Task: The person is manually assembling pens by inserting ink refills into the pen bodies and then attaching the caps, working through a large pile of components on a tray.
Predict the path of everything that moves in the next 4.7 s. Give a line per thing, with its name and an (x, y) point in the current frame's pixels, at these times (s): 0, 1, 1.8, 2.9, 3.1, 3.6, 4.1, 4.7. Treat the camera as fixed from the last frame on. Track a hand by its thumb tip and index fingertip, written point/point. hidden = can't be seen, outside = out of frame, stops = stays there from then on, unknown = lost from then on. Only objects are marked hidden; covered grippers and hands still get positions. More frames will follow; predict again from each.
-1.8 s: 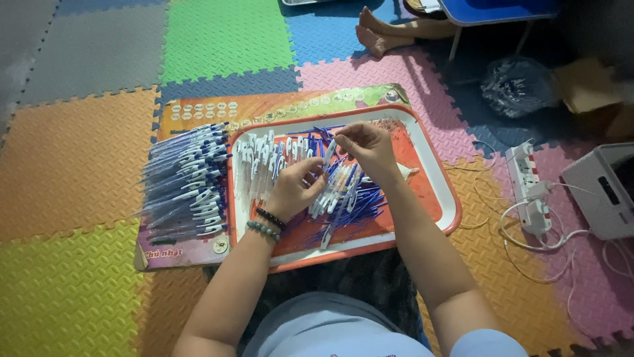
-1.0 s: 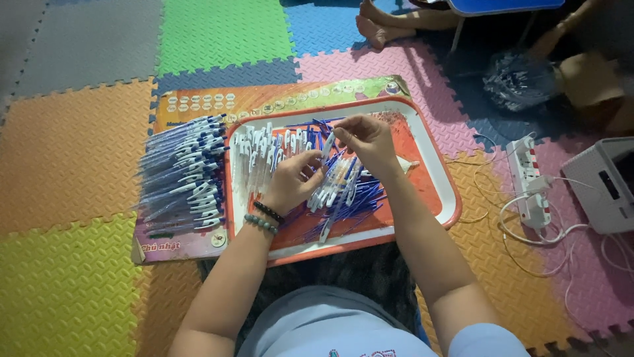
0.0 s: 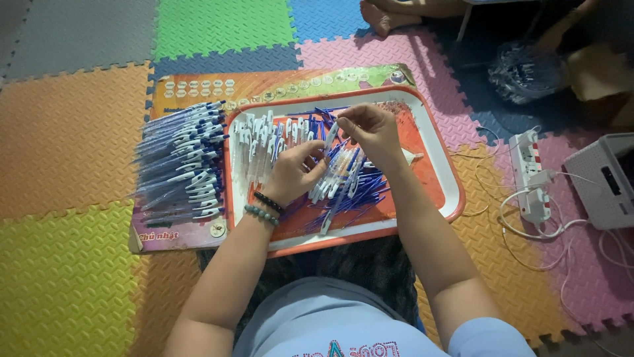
clear pen barrel with white clip: (329, 139) (329, 139) (302, 121) (329, 140) (330, 141) (323, 135) stops
blue ink refill: hidden hidden hidden (364, 104) (352, 113) hidden hidden hidden
left hand: (325, 160)/(327, 144) (325, 160)/(328, 146) (305, 138)/(302, 125) (322, 159)/(326, 144) (323, 158)/(328, 145) (319, 154)/(321, 138) stops
right hand: (341, 120)/(340, 116) (341, 119)/(341, 116) (322, 159)/(324, 157) (381, 92)/(395, 74) (362, 99)/(373, 82) (346, 109)/(342, 105) (329, 154)/(331, 151) (332, 160)/(337, 157)

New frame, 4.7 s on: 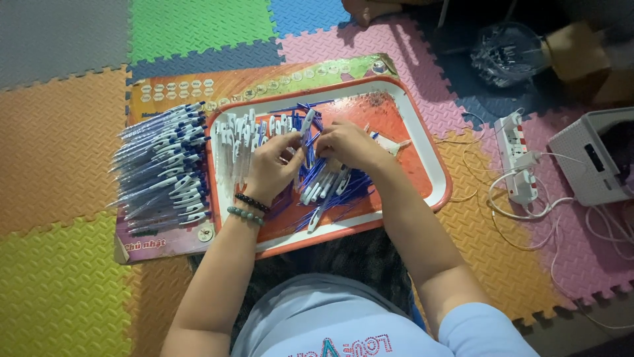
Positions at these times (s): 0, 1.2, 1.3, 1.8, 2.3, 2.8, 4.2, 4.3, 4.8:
clear pen barrel with white clip: (304, 129) (289, 121) (292, 122) (287, 123) (260, 108) (215, 95) (264, 139) stops
left hand: (301, 150)/(302, 133) (292, 139)/(288, 126) (294, 141)/(289, 128) (294, 141)/(288, 130) (270, 122)/(265, 112) (230, 111)/(222, 98) (268, 150)/(264, 138) stops
right hand: (319, 156)/(324, 153) (324, 163)/(325, 159) (324, 163)/(325, 157) (315, 132)/(315, 128) (330, 145)/(331, 139) (294, 144)/(287, 143) (329, 148)/(321, 141) (329, 153)/(318, 146) (332, 155)/(325, 143)

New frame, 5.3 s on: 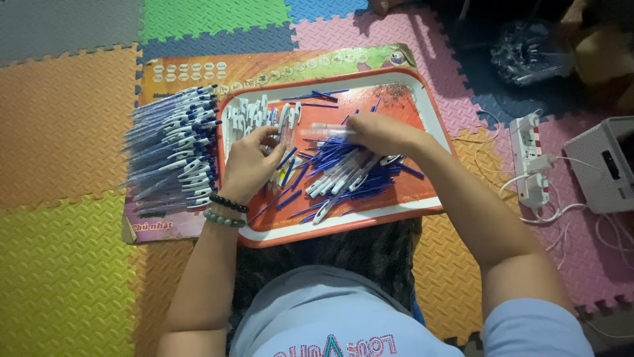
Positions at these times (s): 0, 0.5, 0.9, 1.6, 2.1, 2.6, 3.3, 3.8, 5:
clear pen barrel with white clip: (281, 130) (286, 132) (289, 135) (292, 161) hidden hidden hidden hidden hidden
bunch of clear pen barrels and blue parts: (332, 131) (391, 93) (344, 137) (371, 106) (357, 103) (347, 100) (392, 83) (366, 116) (412, 65)
small bunch of blue refills: hidden hidden hidden hidden (317, 123) (319, 124) (323, 162) (328, 161) hidden
blue pen plunger: (325, 97) (325, 97) (325, 97) (325, 97) (325, 97) (325, 97) (325, 97) (331, 105) (395, 97)
left hand: (284, 142)/(278, 130) (290, 152)/(284, 140) (292, 156)/(283, 146) (297, 162)/(290, 144) (330, 125)/(332, 121) (332, 122)/(331, 113) (325, 155)/(309, 130) (323, 111)/(327, 106) (389, 96)/(388, 94)
right hand: (354, 143)/(354, 135) (395, 98)/(395, 108) (358, 154)/(357, 138) (365, 136)/(378, 141) (349, 138)/(354, 138) (346, 130)/(346, 129) (390, 102)/(397, 111) (370, 136)/(382, 135) (396, 76)/(400, 91)

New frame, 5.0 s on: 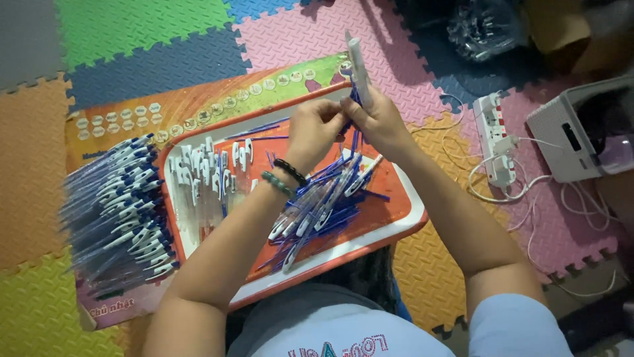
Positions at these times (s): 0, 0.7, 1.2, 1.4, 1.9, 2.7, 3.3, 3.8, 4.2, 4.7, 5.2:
bunch of clear pen barrels and blue parts: (361, 79) (383, 145) (420, 142) (420, 126) (376, 104) outside hidden hidden hidden hidden hidden
left hand: (342, 114)/(340, 108) (373, 135)/(377, 136) (359, 122)/(360, 125) (382, 141)/(382, 141) (364, 111)/(367, 111) (348, 109)/(346, 112) (344, 53)/(346, 54) (336, 71)/(336, 58) (334, 84)/(336, 71) (265, 108)/(271, 98) (188, 152)/(189, 149)
right hand: (345, 94)/(352, 109) (382, 172)/(394, 164) (415, 175)/(421, 181) (409, 155)/(415, 161) (376, 122)/(381, 114) outside (356, 46)/(350, 42) outside outside (422, 28)/(428, 28) (303, 164)/(305, 160)

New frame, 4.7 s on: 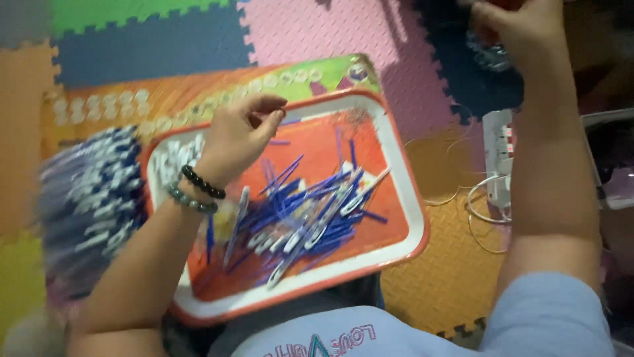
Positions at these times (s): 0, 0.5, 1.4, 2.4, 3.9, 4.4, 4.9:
clear pen barrel with white clip: (237, 226) (237, 226) (204, 182) (228, 165) (267, 174) stops
left hand: (277, 115)/(284, 102) (195, 163)/(196, 159) (216, 191)/(222, 172) (242, 170)/(240, 150) (264, 188)/(266, 170) stops
right hand: (469, 5)/(477, 6) (320, 174)/(322, 168) (343, 91)/(343, 85) (309, 130)/(310, 123) (302, 109)/(312, 107) (299, 112)/(310, 109) (286, 130)/(293, 116)

